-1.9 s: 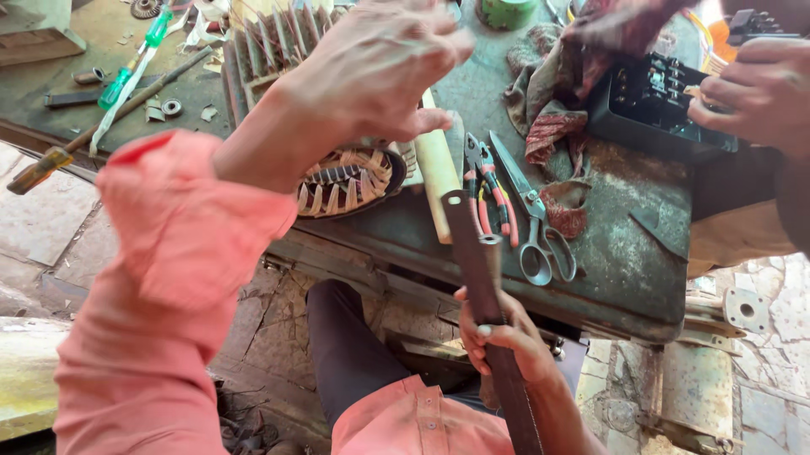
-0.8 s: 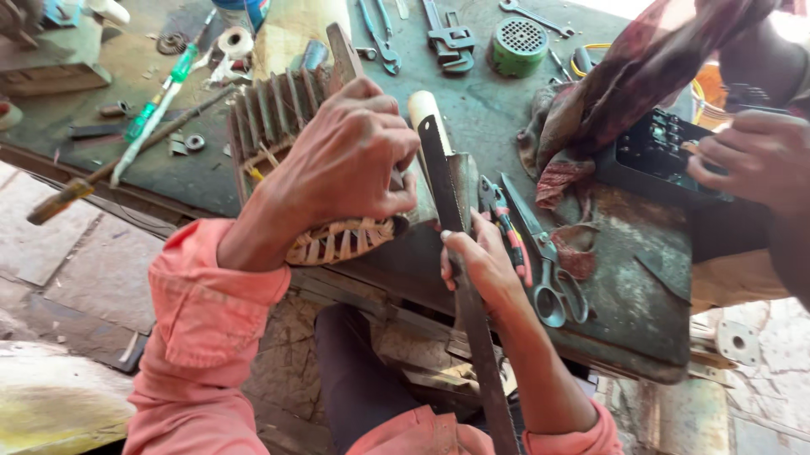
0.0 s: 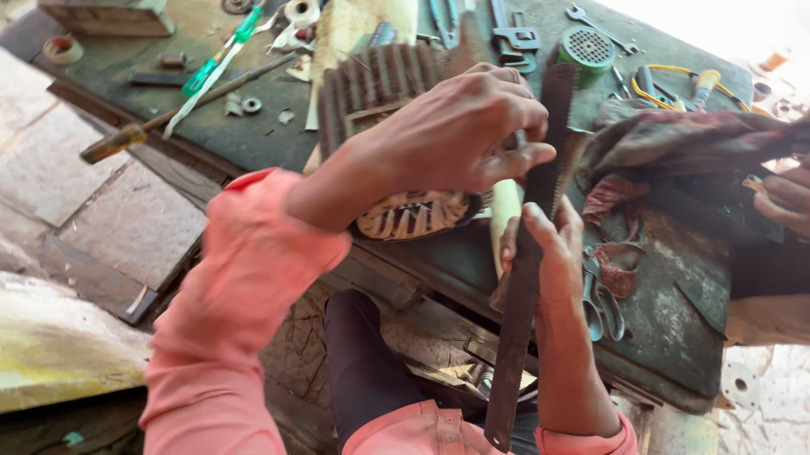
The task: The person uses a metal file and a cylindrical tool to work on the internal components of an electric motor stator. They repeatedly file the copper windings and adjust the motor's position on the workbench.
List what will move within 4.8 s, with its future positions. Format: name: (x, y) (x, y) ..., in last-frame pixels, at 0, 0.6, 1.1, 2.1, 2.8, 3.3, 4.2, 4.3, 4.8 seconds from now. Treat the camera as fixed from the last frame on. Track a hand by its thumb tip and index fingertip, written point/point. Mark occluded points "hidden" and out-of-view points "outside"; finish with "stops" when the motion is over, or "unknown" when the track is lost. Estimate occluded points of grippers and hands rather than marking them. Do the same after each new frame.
finned electric motor stator: (405, 139) (415, 134) (415, 134) (415, 134) (392, 134) (349, 142) (367, 130) (362, 117) (362, 131)
long flat dark saw blade: (529, 253) (503, 261) (501, 266) (532, 288) (520, 288) (473, 280) (493, 206) (490, 172) (484, 194)
hollow metal cylinder rod: (547, 215) (537, 208) (534, 208) (570, 240) (542, 240) (468, 206) (514, 132) (506, 103) (515, 150)
hammer with pale wooden handle: (377, 42) (366, 54) (307, 57) (392, 37) stops
left hand: (544, 161)/(519, 141) (339, 177)/(334, 130) (292, 78)/(271, 32) (542, 177)/(568, 111) (471, 166)/(451, 150) (315, 160)/(307, 148) (370, 121)/(354, 121) (388, 106)/(365, 114) (327, 169)/(320, 168)
right hand: (530, 206)/(526, 200) (506, 198)/(512, 194) (499, 202)/(507, 196) (548, 231)/(546, 197) (520, 230)/(514, 208) (461, 192)/(437, 197) (476, 141)/(472, 128) (473, 102)/(464, 92) (471, 154)/(477, 125)

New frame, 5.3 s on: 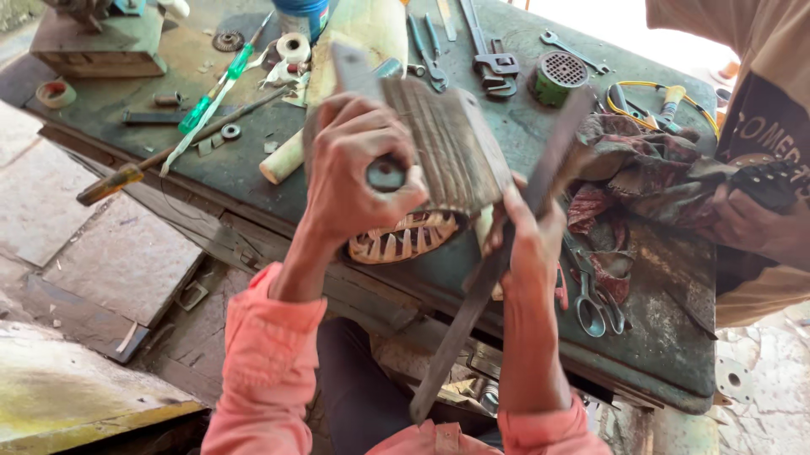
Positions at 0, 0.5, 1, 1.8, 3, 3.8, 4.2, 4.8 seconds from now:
finned electric motor stator: (408, 158) (368, 171) (376, 169) (398, 164) (402, 158) (408, 157) (409, 163) (409, 163)
long flat dark saw blade: (504, 253) (490, 187) (506, 190) (515, 207) (528, 186) (523, 190) (538, 201) (536, 296)
hollow metal cylinder rod: (544, 209) (517, 138) (547, 128) (558, 166) (563, 155) (559, 152) (578, 165) (562, 284)
hammer with pale wooden handle: (299, 147) (299, 147) (299, 147) (299, 147) (291, 149) (314, 216) stops
left hand: (412, 170)/(401, 168) (357, 234)/(351, 239) (377, 235)/(372, 237) (353, 196)/(349, 192) (304, 148)/(275, 119) (332, 218)/(309, 185) (302, 204)/(301, 188) (412, 357)/(413, 338)
right hand: (510, 190)/(506, 169) (471, 152)/(473, 125) (491, 140)/(497, 114) (498, 168)/(510, 141) (507, 153)/(516, 135) (505, 157)/(517, 135) (524, 166)/(529, 147) (534, 265)/(523, 248)

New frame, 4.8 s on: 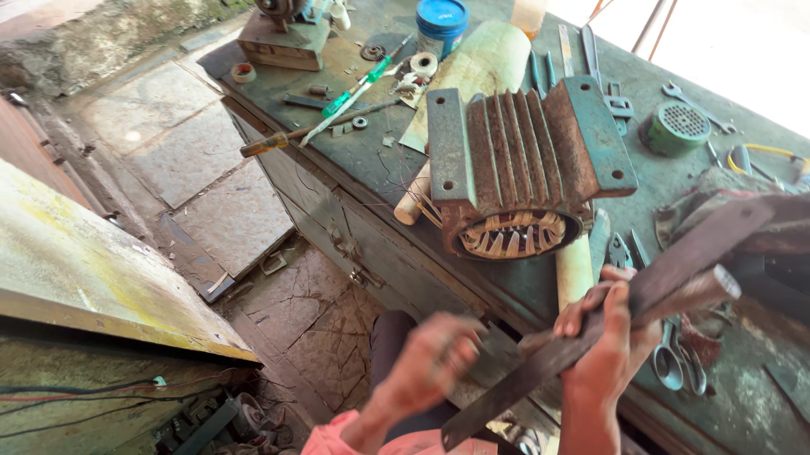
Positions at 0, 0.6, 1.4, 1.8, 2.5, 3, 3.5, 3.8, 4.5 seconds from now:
long flat dark saw blade: (614, 318) (587, 349) (546, 351) (508, 364) (472, 348) (512, 358) (518, 357) (522, 359) (525, 359)
hollow metal cylinder rod: (645, 313) (602, 351) (619, 378) (612, 403) (623, 400) (633, 346) (636, 284) (591, 270) (578, 255)
left hand: (474, 347)/(477, 333) (515, 428)/(502, 423) (474, 435)/(465, 393) (459, 447)/(452, 409) (470, 366)/(476, 380) (511, 338)/(520, 365) (517, 331)/(529, 356) (516, 327)/(529, 354) (512, 332)/(524, 360)
right hand: (619, 287)/(609, 271) (618, 336)/(593, 314) (596, 379)/(584, 368) (604, 402)/(586, 391) (606, 403)/(598, 383) (621, 364)/(640, 316) (622, 309)/(648, 258) (585, 304)/(598, 251) (585, 288)/(587, 236)

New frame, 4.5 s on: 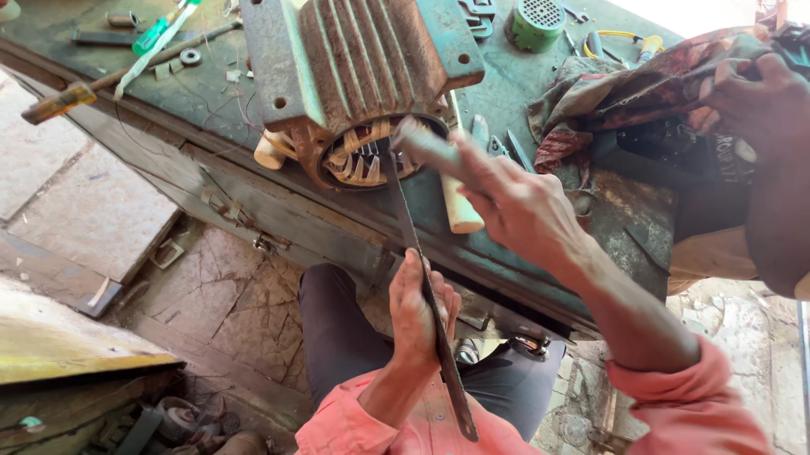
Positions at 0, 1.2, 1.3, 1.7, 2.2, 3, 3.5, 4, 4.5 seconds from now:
finned electric motor stator: (361, 78) (361, 78) (361, 78) (361, 78) (361, 78) (308, 77) (295, 89) (303, 87) (283, 93)
long flat dark saw blade: (424, 278) (419, 284) (419, 291) (420, 295) (420, 294) (400, 284) (373, 279) (373, 270) (400, 294)
hollow metal cylinder rod: (449, 161) (456, 156) (433, 197) (428, 194) (450, 206) (363, 78) (238, 87) (280, 81) (308, 83)
left hand: (408, 255)/(423, 279) (410, 284)/(430, 307) (410, 289)/(431, 311) (410, 294)/(429, 317) (413, 299)/(433, 322) (394, 296)/(414, 319) (367, 300)/(387, 321) (368, 296)/(390, 319) (394, 302)/(411, 321)
right hand: (463, 193)/(453, 138) (463, 193)/(451, 130) (473, 212)/(434, 161) (470, 211)/(436, 159) (465, 233)/(460, 179) (366, 106)/(364, 31) (312, 107)/(275, 52) (332, 107)/(315, 46) (340, 126)/(319, 50)

